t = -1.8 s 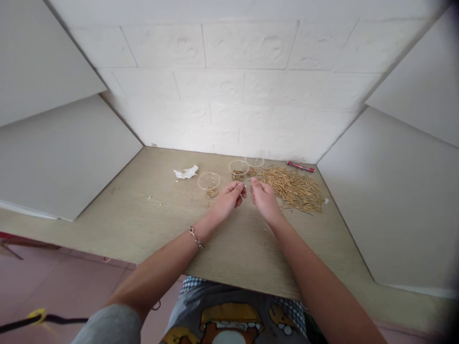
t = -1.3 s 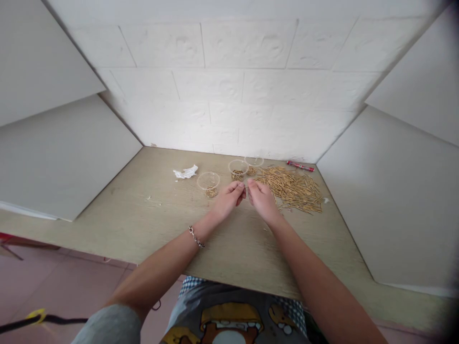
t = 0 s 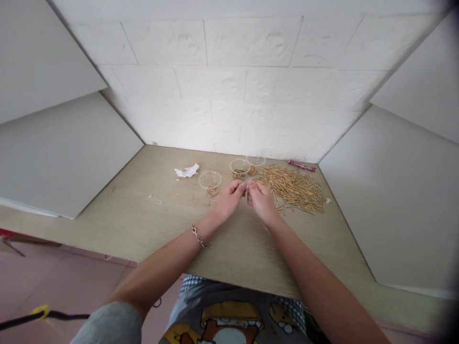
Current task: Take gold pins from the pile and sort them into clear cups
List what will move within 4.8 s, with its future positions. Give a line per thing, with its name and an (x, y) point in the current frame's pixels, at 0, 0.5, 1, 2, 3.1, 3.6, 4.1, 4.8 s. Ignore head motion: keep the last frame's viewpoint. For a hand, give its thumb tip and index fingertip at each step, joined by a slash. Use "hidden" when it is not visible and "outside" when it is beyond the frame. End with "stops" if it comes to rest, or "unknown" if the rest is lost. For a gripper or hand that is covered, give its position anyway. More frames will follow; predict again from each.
left hand: (245, 184)/(244, 195) (249, 183)/(248, 195) (246, 184)/(245, 195) (247, 184)/(248, 193) (245, 182)/(246, 194) (243, 180)/(247, 186) (243, 180)/(246, 185) (249, 185)/(254, 187)
right hand: (248, 180)/(250, 195) (249, 178)/(252, 193) (249, 179)/(249, 194) (250, 180)/(248, 195) (253, 179)/(250, 196) (246, 186)/(245, 189) (243, 187)/(241, 184) (251, 182)/(247, 182)

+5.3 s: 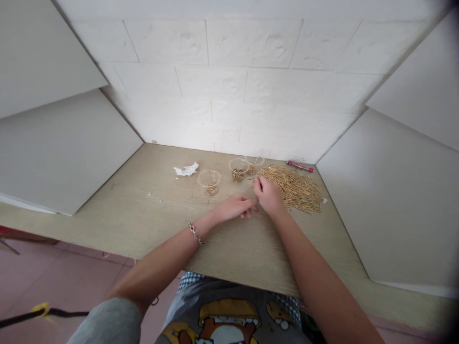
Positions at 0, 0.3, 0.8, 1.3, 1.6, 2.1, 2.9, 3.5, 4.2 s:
left hand: (258, 202)/(260, 214) (262, 213)/(262, 224) (261, 213)/(259, 224) (261, 210)/(260, 221) (260, 209)/(259, 220) (249, 186)/(252, 199) (252, 188)/(251, 196) (247, 187)/(249, 184) (252, 190)/(255, 183)
right hand: (256, 180)/(255, 188) (249, 186)/(251, 196) (247, 187)/(250, 192) (248, 186)/(250, 191) (249, 186)/(250, 192) (253, 180)/(258, 194) (251, 182)/(253, 194) (248, 189)/(247, 193) unknown

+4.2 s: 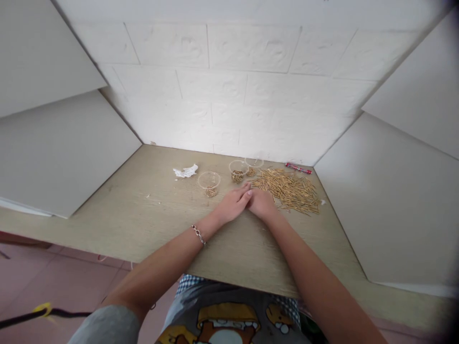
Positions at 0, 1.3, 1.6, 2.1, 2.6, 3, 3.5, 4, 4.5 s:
left hand: (252, 192)/(254, 185) (249, 192)/(254, 195) (245, 189)/(247, 178) (245, 190)/(249, 181) (244, 191)/(251, 182) (240, 192)/(248, 181) (252, 188)/(252, 188) (257, 196)/(253, 198) (258, 198)/(255, 200)

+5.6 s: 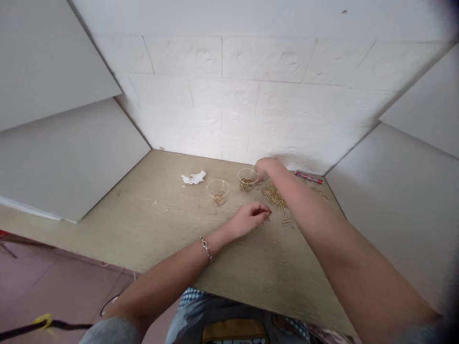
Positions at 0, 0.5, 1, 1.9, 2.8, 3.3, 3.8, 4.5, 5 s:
thin gold pin: (270, 212) (267, 205) (261, 193) (259, 195) (260, 198) (260, 199) (259, 200) (259, 201) (261, 198)
small gold bead: hidden (261, 165) (263, 193) (262, 194) (262, 198) (263, 200) (261, 201) (261, 202) hidden
left hand: (269, 215)/(271, 216) (266, 207)/(268, 208) (260, 198)/(262, 194) (255, 201)/(260, 194) (255, 201)/(261, 191) (255, 201)/(260, 195) (254, 201)/(259, 198) (253, 203)/(256, 201) (256, 203)/(259, 192)
right hand: (258, 183)/(259, 175) (262, 167)/(260, 168) (266, 195)/(263, 195) (264, 199)/(260, 199) (264, 202)/(261, 204) (263, 201)/(259, 202) (263, 201)/(259, 203) (262, 203)/(257, 204) (263, 196)/(262, 195)

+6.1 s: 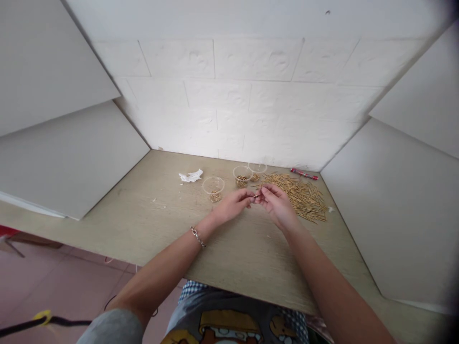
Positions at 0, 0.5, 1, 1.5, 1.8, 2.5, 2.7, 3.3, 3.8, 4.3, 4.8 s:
left hand: (255, 199)/(258, 200) (251, 193)/(251, 201) (249, 189)/(247, 199) (248, 191)/(247, 200) stops
right hand: (262, 189)/(262, 189) (258, 191)/(258, 191) (257, 194)/(255, 195) (256, 196)/(253, 198) (257, 197)/(252, 199) stops

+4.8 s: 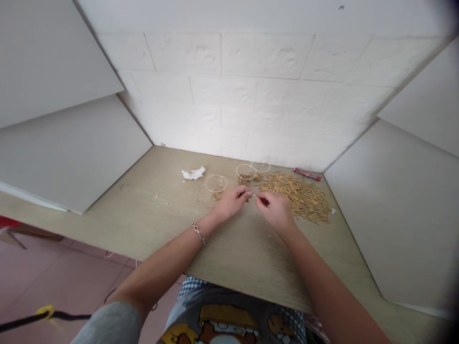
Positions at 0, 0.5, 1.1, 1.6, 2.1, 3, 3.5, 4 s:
left hand: (251, 193)/(249, 201) (251, 195)/(248, 203) (251, 195)/(247, 203) (251, 195)/(247, 203) (255, 191)/(254, 198) (252, 202)/(252, 203) (251, 202)/(252, 203) (254, 206)/(255, 200)

